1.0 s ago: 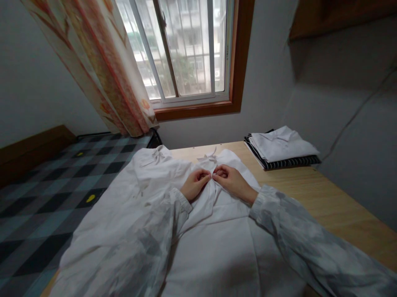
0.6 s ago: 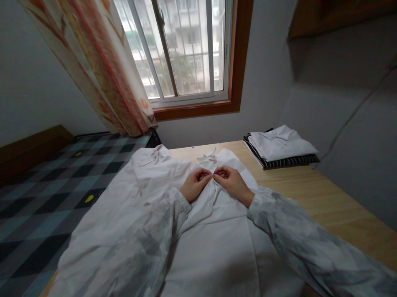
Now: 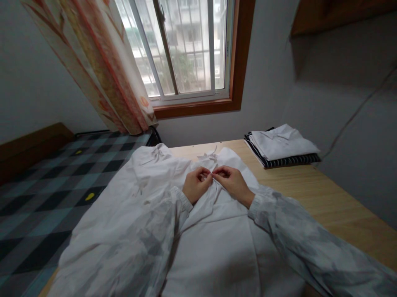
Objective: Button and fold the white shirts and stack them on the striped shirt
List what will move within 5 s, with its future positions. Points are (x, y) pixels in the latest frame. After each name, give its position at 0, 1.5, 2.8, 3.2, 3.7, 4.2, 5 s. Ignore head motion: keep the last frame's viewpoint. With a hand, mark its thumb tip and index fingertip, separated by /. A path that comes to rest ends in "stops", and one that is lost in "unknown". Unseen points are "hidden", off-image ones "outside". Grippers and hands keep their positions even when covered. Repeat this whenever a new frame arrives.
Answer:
white button-up shirt: (217, 208) (218, 207) (218, 208) (218, 207) (221, 207) (218, 207) (214, 195)
left hand: (213, 176)/(211, 176) (215, 178)/(212, 175) (213, 178)/(212, 176) (214, 174)/(210, 175) (192, 182)/(190, 170) (203, 175)/(196, 168) (174, 169)/(171, 164)
right hand: (213, 175)/(213, 175) (214, 174)/(214, 175) (214, 174)/(213, 175) (216, 170)/(213, 172) (248, 169)/(246, 166) (229, 172)/(226, 176) (234, 148)/(232, 146)

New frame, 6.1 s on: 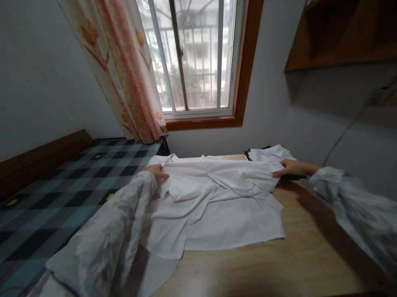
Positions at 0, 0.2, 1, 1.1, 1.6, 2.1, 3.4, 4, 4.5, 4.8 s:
left hand: (168, 176)/(162, 174) (163, 176)/(160, 175) (194, 167)/(192, 163) (208, 171)/(205, 170) (218, 183)/(217, 182) (217, 178)/(216, 179) (219, 180)/(217, 180) stops

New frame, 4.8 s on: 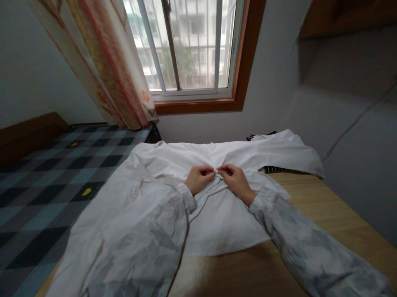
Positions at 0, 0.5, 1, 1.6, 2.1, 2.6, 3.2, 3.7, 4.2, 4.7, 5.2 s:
white button-up shirt: (217, 181) (217, 182) (218, 182) (217, 181) (216, 181) (217, 181) (218, 178) (218, 177) (219, 163) stops
left hand: (216, 174)/(215, 175) (215, 175)/(216, 175) (217, 176)/(217, 176) (217, 171)/(215, 174) (217, 168)/(213, 175) (218, 168)/(215, 174) (184, 158)/(176, 150) (160, 157)/(154, 158) (172, 147)/(168, 144) (218, 181)/(212, 178) (216, 177)/(216, 177)
right hand: (218, 171)/(217, 170) (219, 172)/(217, 171) (219, 172)/(218, 172) (218, 171)/(217, 170) (216, 173)/(216, 172) (220, 173)/(219, 171) (267, 155)/(269, 144) unknown

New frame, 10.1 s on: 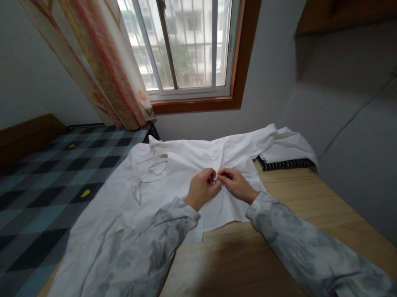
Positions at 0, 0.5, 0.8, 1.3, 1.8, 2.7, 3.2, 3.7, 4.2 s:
white button-up shirt: (217, 163) (215, 163) (218, 164) (219, 169) stops
left hand: (218, 182)/(215, 181) (212, 167)/(208, 168) (218, 184)/(212, 180) (213, 195)/(209, 199) (222, 201)/(220, 199) stops
right hand: (217, 177)/(216, 179) (229, 186)/(230, 184) (243, 190)/(243, 191) (230, 196)/(231, 197) (220, 198)/(221, 196) (219, 199)/(219, 197) (219, 200)/(220, 196) (221, 199)/(218, 197) (223, 200)/(220, 200)

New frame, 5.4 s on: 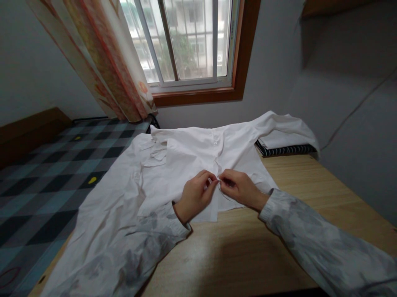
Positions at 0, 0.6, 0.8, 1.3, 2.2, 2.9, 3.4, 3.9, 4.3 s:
white button-up shirt: (217, 156) (218, 156) (216, 155) (216, 156) hidden (216, 181) (217, 183) (218, 189) (216, 191)
left hand: (218, 182)/(218, 184) (217, 179)/(216, 184) (213, 180)/(213, 181) (174, 171)/(165, 166) unknown
right hand: (221, 184)/(221, 186) (234, 176)/(236, 177) (248, 191)/(250, 189) (262, 168)/(261, 167) unknown

